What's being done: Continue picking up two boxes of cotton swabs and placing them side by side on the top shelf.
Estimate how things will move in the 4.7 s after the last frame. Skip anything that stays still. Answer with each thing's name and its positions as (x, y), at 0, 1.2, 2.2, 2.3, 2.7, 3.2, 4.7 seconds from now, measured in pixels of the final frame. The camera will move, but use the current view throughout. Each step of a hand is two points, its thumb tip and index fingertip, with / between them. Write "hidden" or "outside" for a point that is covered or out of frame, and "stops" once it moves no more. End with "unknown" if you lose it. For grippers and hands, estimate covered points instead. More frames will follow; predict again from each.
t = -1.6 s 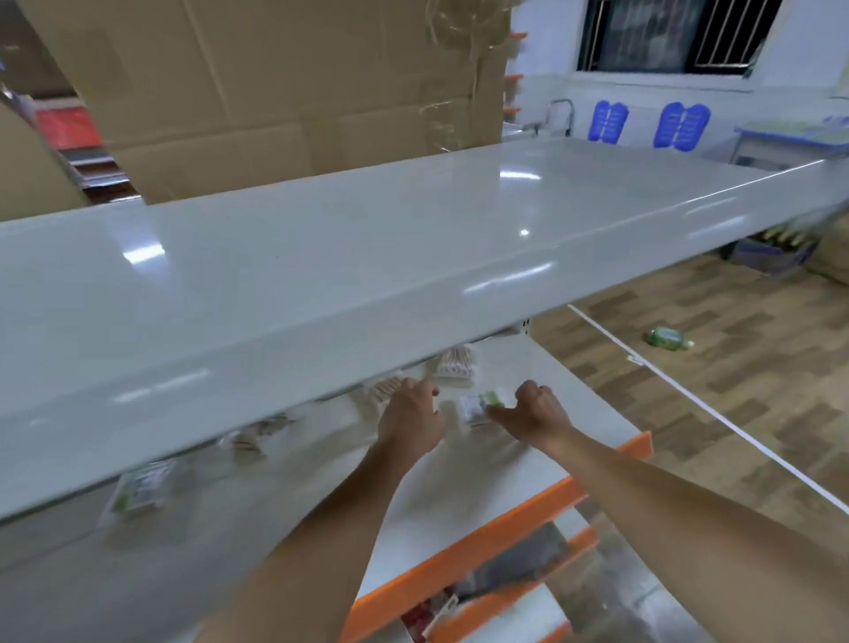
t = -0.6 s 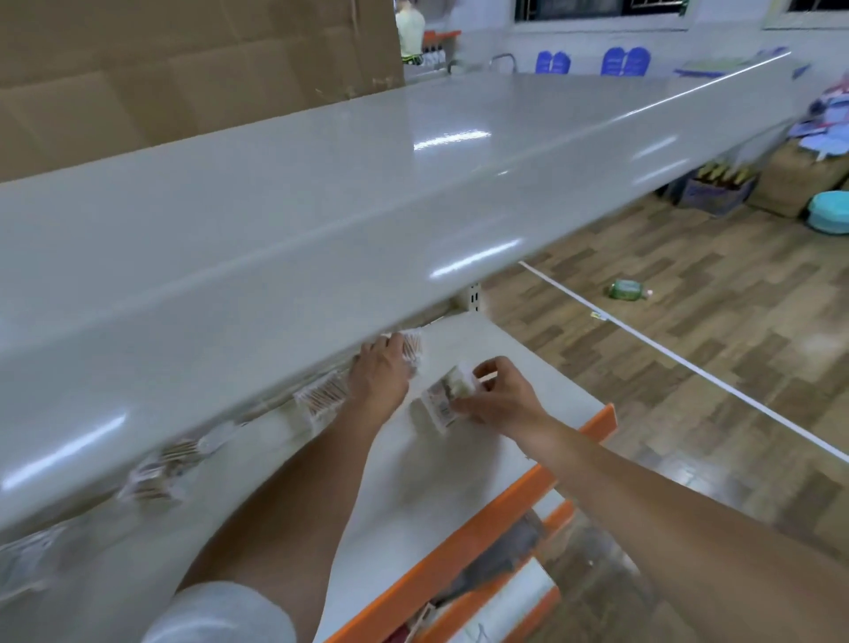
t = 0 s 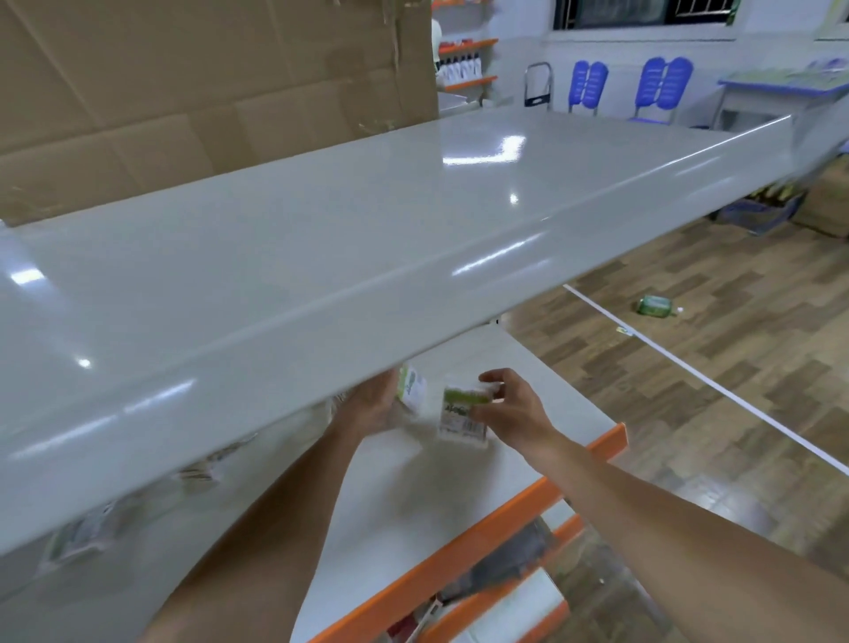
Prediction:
green-and-white cotton swab pack: (463, 415) (370, 439) outside outside outside outside outside
green-and-white cotton swab pack: (411, 388) (292, 449) outside outside outside outside outside
left hand: (405, 357)/(404, 369) (285, 477)/(274, 469) outside outside outside outside outside
right hand: (478, 411)/(480, 378) (378, 432)/(372, 407) outside/(45, 635) outside outside outside outside

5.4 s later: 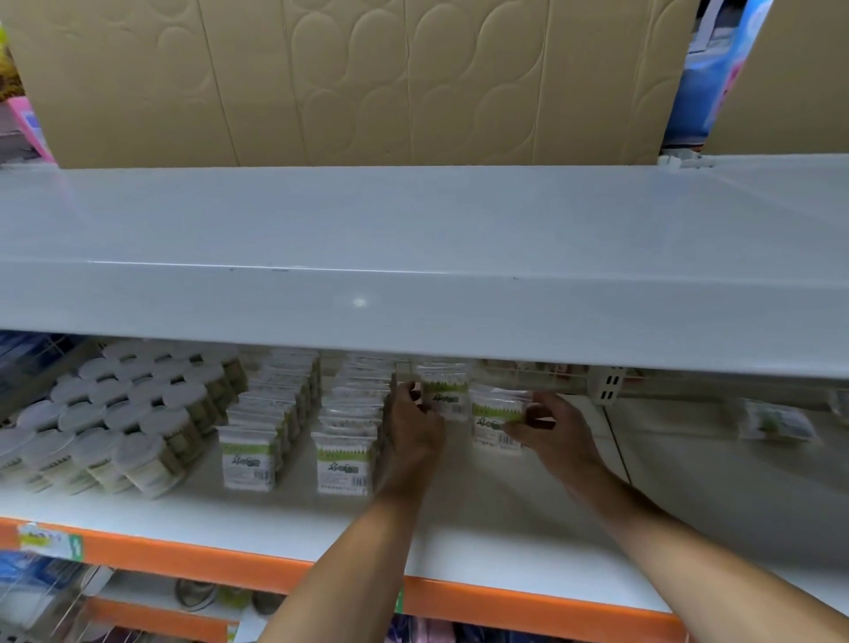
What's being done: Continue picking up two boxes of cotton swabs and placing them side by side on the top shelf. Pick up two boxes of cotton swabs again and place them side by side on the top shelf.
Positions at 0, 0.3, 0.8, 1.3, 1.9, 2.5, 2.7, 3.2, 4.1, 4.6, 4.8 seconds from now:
green-and-white cotton swab pack: (497, 418) (463, 414) (443, 397) (445, 406) stops
left hand: (432, 408)/(428, 387) (437, 406)/(434, 406) (436, 461)/(419, 412) (456, 466)/(450, 433) (558, 487)/(552, 472) (680, 509)/(672, 494) (762, 527)/(743, 508) outside outside outside outside
right hand: (502, 426)/(515, 401) (476, 421)/(487, 395) (452, 408)/(466, 390) (486, 415)/(496, 401) (588, 499)/(587, 466) (760, 563)/(738, 522) outside/(833, 551) outside outside outside outside

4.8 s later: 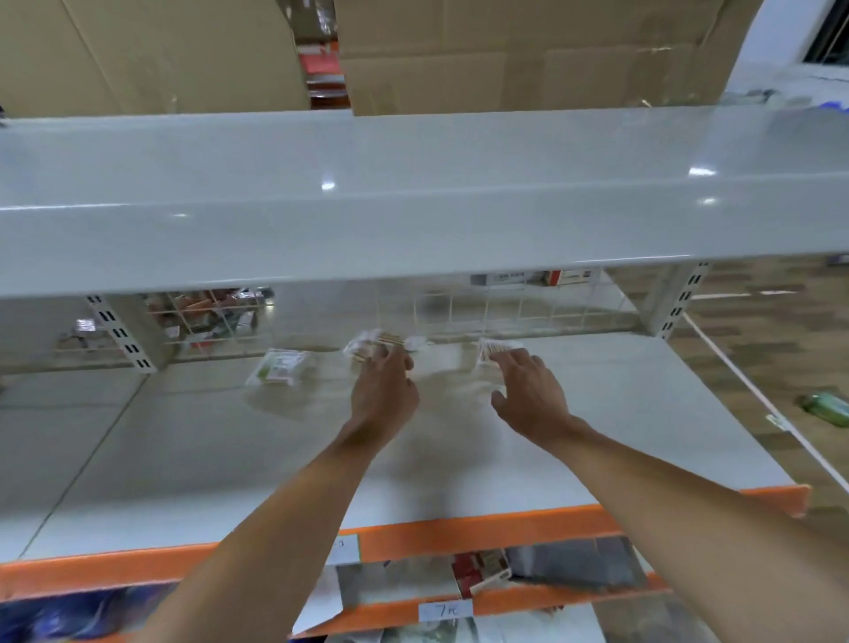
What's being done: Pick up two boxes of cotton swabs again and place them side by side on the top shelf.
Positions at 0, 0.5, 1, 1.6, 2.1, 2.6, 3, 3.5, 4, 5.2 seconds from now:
green-and-white cotton swab pack: (495, 354) (489, 352) (490, 362) (465, 373) (407, 398) (325, 418) (232, 445) (33, 515) outside outside
green-and-white cotton swab pack: (366, 349) (360, 346) (376, 357) (398, 371) (345, 408) (259, 454) (143, 498) outside outside outside
left hand: (401, 383)/(407, 365) (397, 363)/(406, 322) (397, 337)/(404, 326) (388, 373)/(376, 374) (332, 411)/(319, 414) (244, 465)/(223, 473) (125, 515)/(101, 537) outside outside outside
right hand: (500, 390)/(495, 356) (505, 366)/(502, 355) (508, 340)/(498, 341) (469, 383)/(476, 356) (411, 404)/(411, 379) (328, 424)/(325, 402) (235, 455)/(225, 425) (40, 524)/(29, 499) outside outside

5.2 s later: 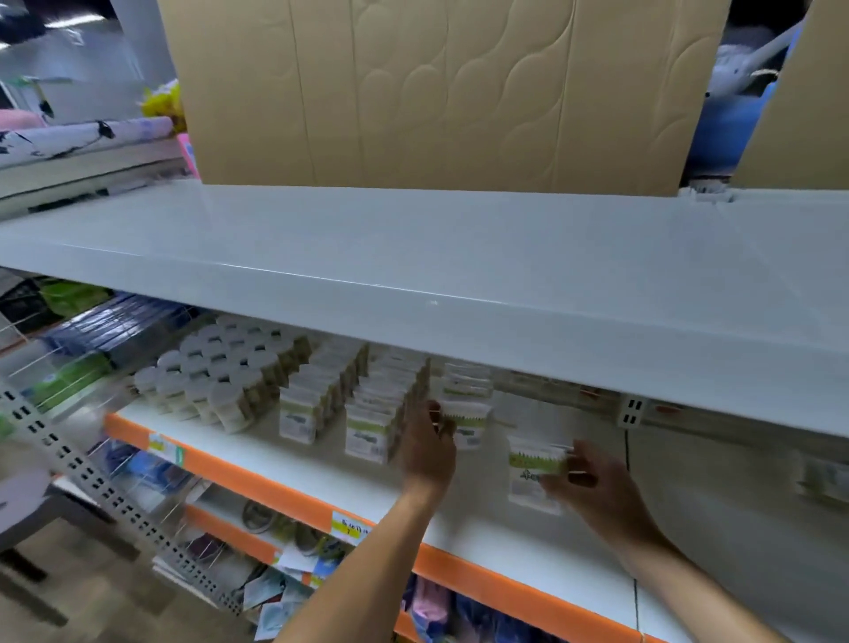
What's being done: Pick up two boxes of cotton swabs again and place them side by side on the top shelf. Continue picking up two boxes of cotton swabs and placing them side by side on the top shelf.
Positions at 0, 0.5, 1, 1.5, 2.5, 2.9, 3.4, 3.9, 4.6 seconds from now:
green-and-white cotton swab pack: (536, 475) (501, 470) (470, 433) (454, 418) stops
green-and-white cotton swab pack: (466, 424) (461, 411) (448, 407) hidden hidden hidden hidden hidden hidden
left hand: (446, 424)/(442, 413) (442, 409)/(441, 394) (438, 422)/(437, 406) (420, 467)/(424, 432) (512, 476)/(527, 468) (595, 505)/(610, 492) (772, 562)/(782, 548) outside outside
right hand: (541, 481)/(549, 460) (505, 481)/(512, 461) (469, 447)/(483, 425) (453, 431)/(472, 408) (554, 481)/(567, 465) (654, 535)/(665, 511) outside outside outside

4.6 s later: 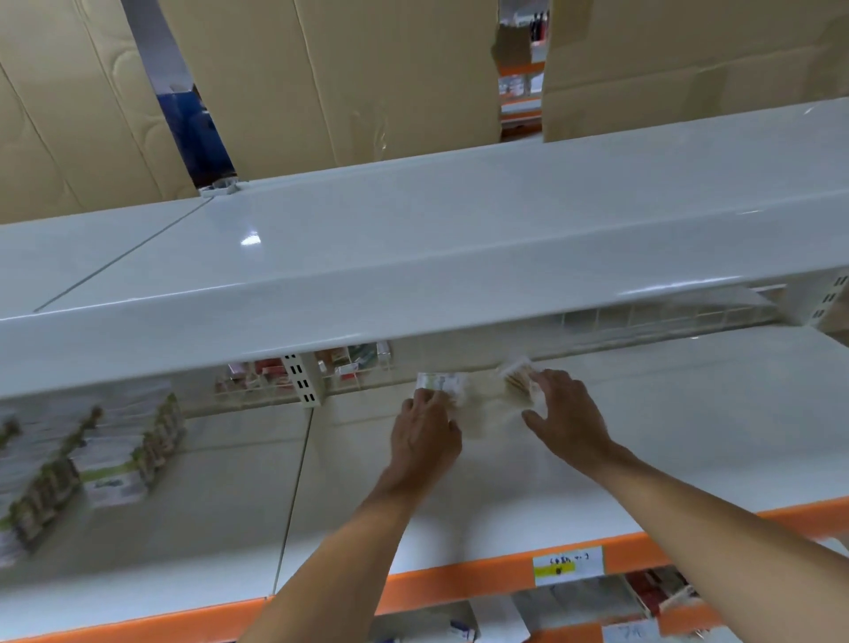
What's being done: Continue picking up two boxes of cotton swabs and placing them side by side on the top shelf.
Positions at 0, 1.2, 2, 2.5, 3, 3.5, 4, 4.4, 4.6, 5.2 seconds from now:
green-and-white cotton swab pack: (440, 388) (447, 407) (438, 437) (391, 455) (316, 482) (193, 514) (133, 493) (133, 486) (131, 486) hidden
green-and-white cotton swab pack: (523, 381) (524, 416) (522, 423) (465, 431) (382, 455) (260, 488) (172, 509) (148, 504) (145, 501) (116, 505)
left hand: (449, 423)/(448, 397) (456, 418)/(414, 414) (438, 461)/(421, 437) (388, 483)/(361, 460) (309, 507)/(280, 493) (161, 540)/(136, 525) (75, 524)/(68, 515) (71, 509)/(75, 502) (71, 507)/(76, 490) (55, 537)/(56, 492)
right hand: (528, 414)/(535, 377) (530, 402)/(542, 402) (528, 421)/(531, 420) (473, 435)/(477, 432) (384, 461)/(392, 461) (242, 498)/(259, 491) (134, 522)/(161, 513) (105, 521)/(133, 511) (98, 520)/(129, 508) (81, 530)/(97, 522)

